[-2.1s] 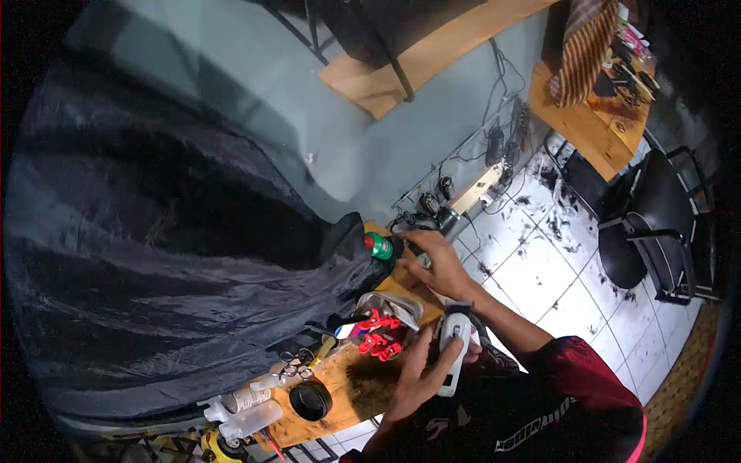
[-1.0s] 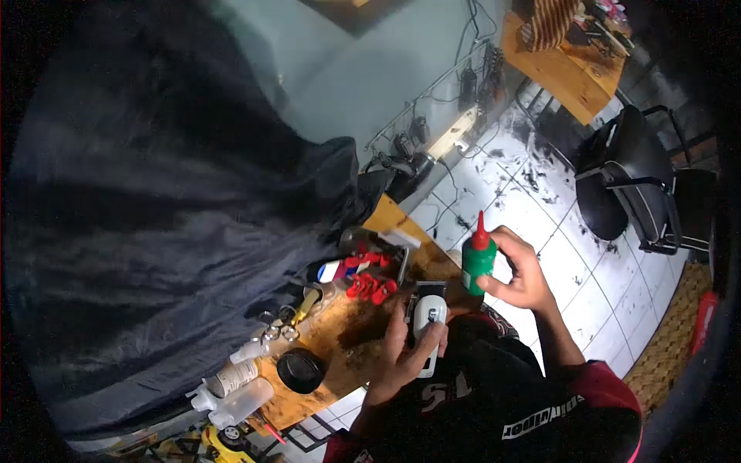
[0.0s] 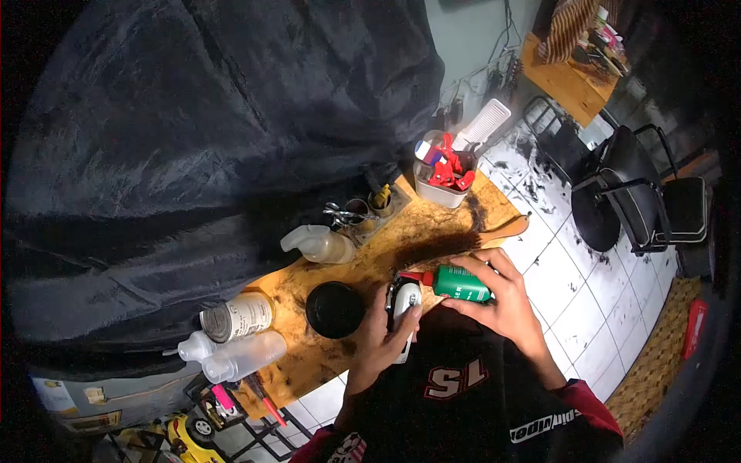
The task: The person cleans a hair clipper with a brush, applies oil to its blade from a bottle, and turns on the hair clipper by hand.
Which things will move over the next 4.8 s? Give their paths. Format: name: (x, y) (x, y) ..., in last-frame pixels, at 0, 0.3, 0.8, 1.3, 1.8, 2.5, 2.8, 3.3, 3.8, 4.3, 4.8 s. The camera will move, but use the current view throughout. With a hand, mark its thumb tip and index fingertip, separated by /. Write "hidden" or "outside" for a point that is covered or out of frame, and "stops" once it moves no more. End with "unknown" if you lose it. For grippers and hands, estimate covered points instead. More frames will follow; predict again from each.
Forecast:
white hair clipper: (405, 315) (402, 308) (397, 306) (392, 307) (390, 306) (396, 307) (395, 306) (395, 306) (400, 305) (430, 276) (487, 225)
green oil bottle with red nozzle: (456, 284) (453, 275) (440, 267) (446, 269) (454, 268) (442, 266) (441, 266) (452, 266) (480, 261) (521, 217) (501, 147)
left hand: (417, 308)/(408, 291) (411, 302)/(399, 281) (407, 299)/(399, 286) (403, 299)/(396, 286) (402, 298)/(396, 287) (407, 299)/(400, 287) (406, 298)/(399, 284) (406, 299)/(399, 283) (411, 296)/(407, 285) (437, 264)/(434, 256) (496, 217)/(485, 209)
right hand: (453, 303)/(457, 263) (452, 295)/(453, 251) (442, 287)/(441, 237) (446, 289)/(447, 239) (455, 286)/(458, 236) (441, 287)/(446, 230) (440, 285)/(446, 233) (451, 285)/(457, 233) (474, 279)/(485, 241) (543, 206)/(517, 207) (505, 162)/(500, 139)

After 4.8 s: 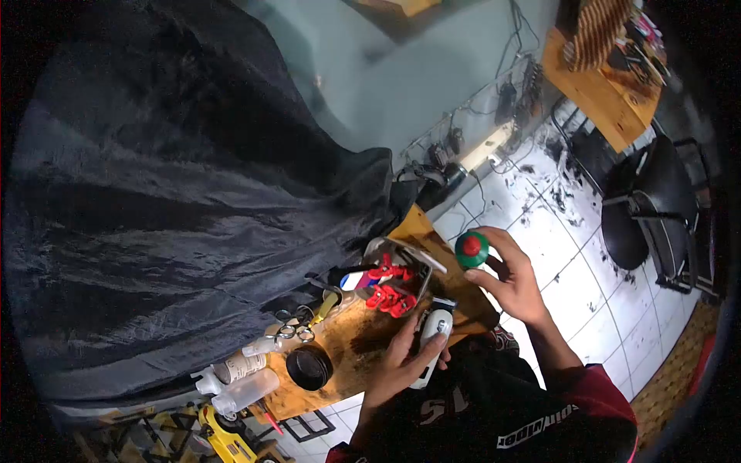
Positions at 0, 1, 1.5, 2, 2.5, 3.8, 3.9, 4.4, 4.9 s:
white hair clipper: (432, 341) (457, 304) (455, 297) (450, 323) (409, 374) (334, 402) (333, 404) (334, 392) (335, 389)
green oil bottle with red nozzle: (471, 249) (400, 198) stops
left hand: (441, 339)/(441, 315) (466, 312)/(446, 286) (469, 302)/(446, 278) (458, 320)/(441, 288) (388, 357)/(414, 341) (314, 412)/(306, 371) (312, 412)/(303, 369) (334, 406)/(310, 379) (336, 402)/(311, 378)
right hand: (470, 274)/(474, 235) (409, 215)/(403, 182) (405, 207)/(396, 169) (458, 244)/(453, 233) (418, 380)/(429, 343) (347, 419)/(349, 394) (348, 418)/(348, 394) (351, 403)/(346, 380) (351, 400)/(344, 378)

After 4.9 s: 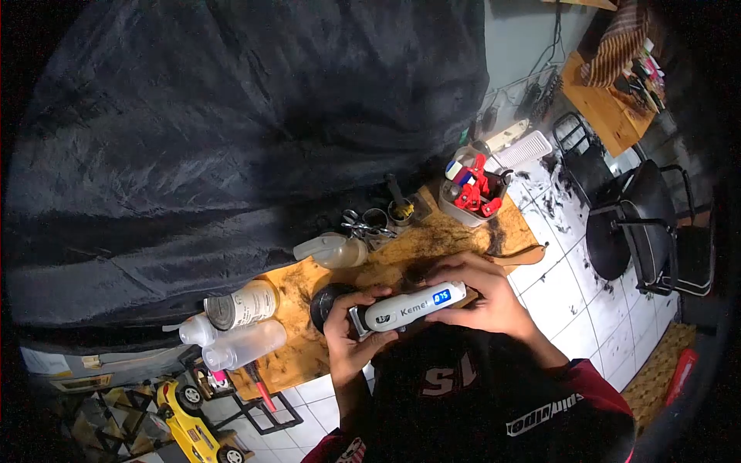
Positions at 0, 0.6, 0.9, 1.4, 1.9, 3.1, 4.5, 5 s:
white hair clipper: (410, 308) (404, 298) (404, 300) (402, 302) (409, 314) (394, 307) (404, 301) (403, 302)
left hand: (399, 334)/(370, 302) (388, 322)/(363, 293) (399, 334)/(373, 292) (399, 325)/(376, 291) (408, 334)/(374, 293) (393, 325)/(364, 290) (395, 324)/(387, 288) (401, 322)/(394, 293)
right hand: (435, 316)/(434, 281) (438, 305)/(428, 277) (433, 308)/(427, 277) (430, 308)/(424, 275) (434, 321)/(429, 290) (428, 315)/(419, 287) (450, 272)/(453, 307) (449, 269)/(457, 307)

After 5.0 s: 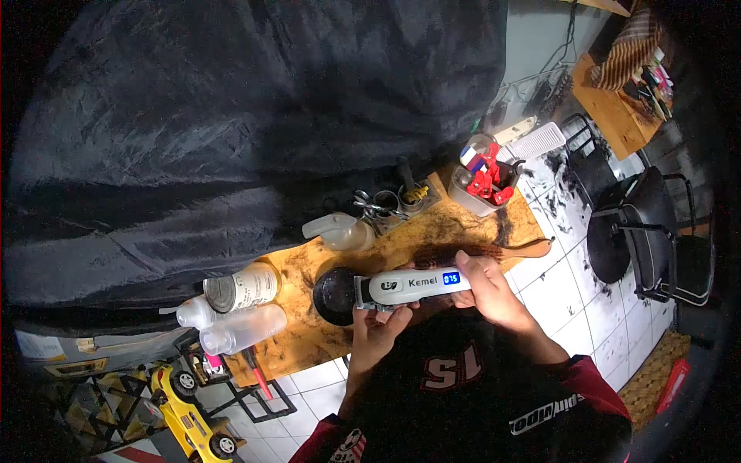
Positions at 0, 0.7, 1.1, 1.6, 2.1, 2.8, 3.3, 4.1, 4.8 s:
white hair clipper: (412, 287) (406, 292) (403, 295) (397, 297) (394, 299) (391, 299) (393, 300) (405, 294) (409, 294)
left hand: (408, 308)/(402, 278) (407, 324)/(388, 273) (401, 327)/(378, 272) (392, 329)/(384, 274) (385, 327)/(376, 273) (375, 318)/(372, 279) (376, 307)/(391, 279) (399, 289)/(405, 277) (401, 292)/(411, 276)
right hand: (460, 255)/(467, 294) (443, 265)/(434, 303) (440, 271)/(431, 306) (435, 274)/(426, 311) (431, 283)/(423, 315) (428, 289)/(421, 318) (413, 330)/(402, 311) (414, 330)/(404, 304) (417, 331)/(416, 313)

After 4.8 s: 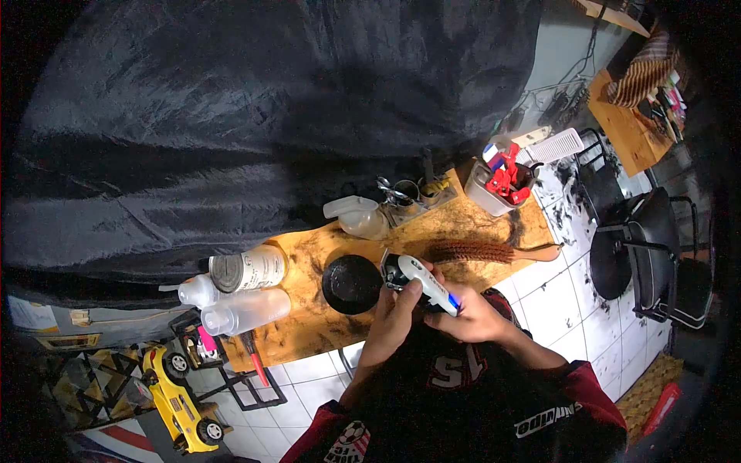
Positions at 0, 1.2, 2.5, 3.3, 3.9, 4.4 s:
left hand: (416, 282)/(426, 267) (421, 292)/(423, 264) (404, 323)/(398, 267) (429, 307)/(402, 254) (416, 302)/(402, 270) (412, 299)/(395, 270)
right hand: (427, 323)/(428, 305) (431, 322)/(430, 316) (439, 295)/(453, 255) (453, 292)/(470, 260) (448, 300)/(461, 262) (438, 304)/(459, 265)

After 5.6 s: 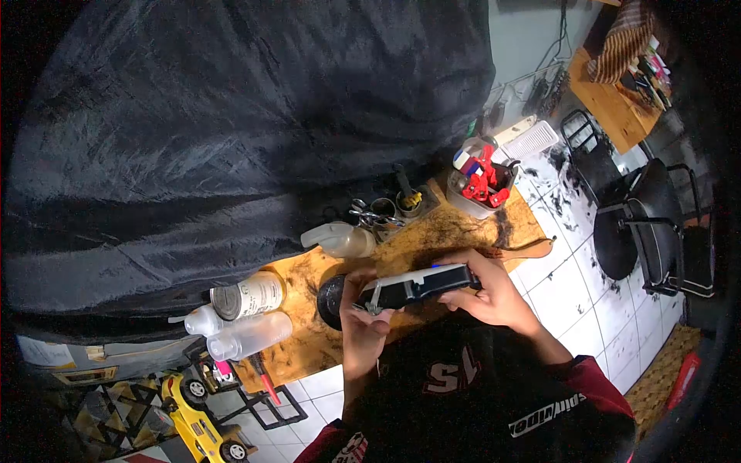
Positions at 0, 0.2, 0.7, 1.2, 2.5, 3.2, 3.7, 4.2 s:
white hair clipper: (417, 287) (416, 295) (410, 299) (408, 302) (346, 357) (360, 352) (448, 312) (552, 242)
left hand: (383, 310)/(358, 268) (413, 320)/(378, 272) (382, 311)/(366, 279) (396, 326)/(391, 279) (341, 383)/(334, 334) (347, 378)/(352, 327) (439, 337)/(429, 291) (554, 275)/(529, 230)
right hand: (441, 298)/(440, 269) (448, 283)/(444, 283) (441, 309)/(435, 267) (436, 303)/(427, 288) (356, 375)/(366, 349) (367, 372)/(386, 350) (456, 329)/(471, 303) (555, 256)/(570, 210)

